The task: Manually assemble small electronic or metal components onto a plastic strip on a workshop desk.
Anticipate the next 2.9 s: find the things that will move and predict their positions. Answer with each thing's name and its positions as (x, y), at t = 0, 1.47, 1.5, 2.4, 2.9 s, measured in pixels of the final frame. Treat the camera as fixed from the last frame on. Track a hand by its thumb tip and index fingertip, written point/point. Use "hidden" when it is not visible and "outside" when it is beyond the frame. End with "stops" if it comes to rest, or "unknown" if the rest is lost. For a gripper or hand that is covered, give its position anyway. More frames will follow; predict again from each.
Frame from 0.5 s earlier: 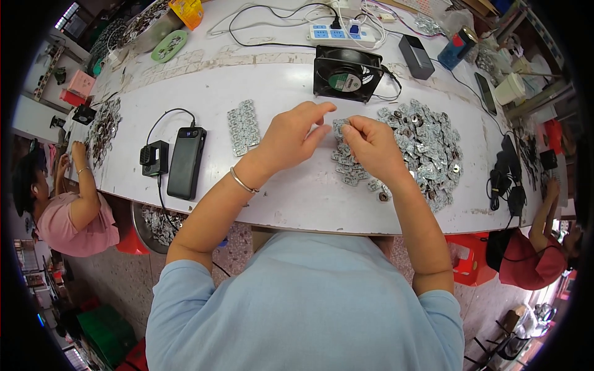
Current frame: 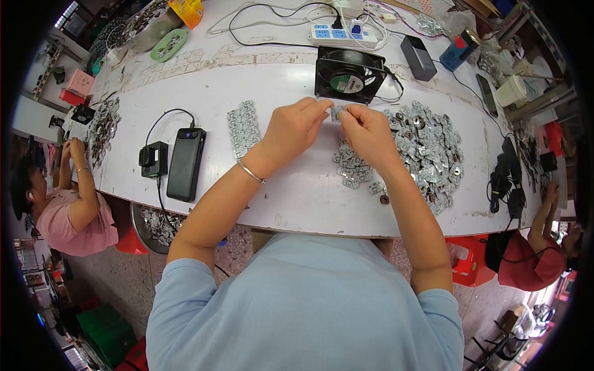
small silver metal component: (338, 113) (343, 146) (343, 146) (344, 140) (344, 120)
left hand: (323, 115)/(331, 102) (326, 166)/(360, 125) (326, 167)/(361, 125) (335, 146)/(332, 160) (329, 123)/(337, 110)
right hand: (341, 116)/(341, 127) (346, 150)/(341, 149) (347, 149)/(341, 148) (350, 141)/(344, 151) (348, 120)/(343, 126)

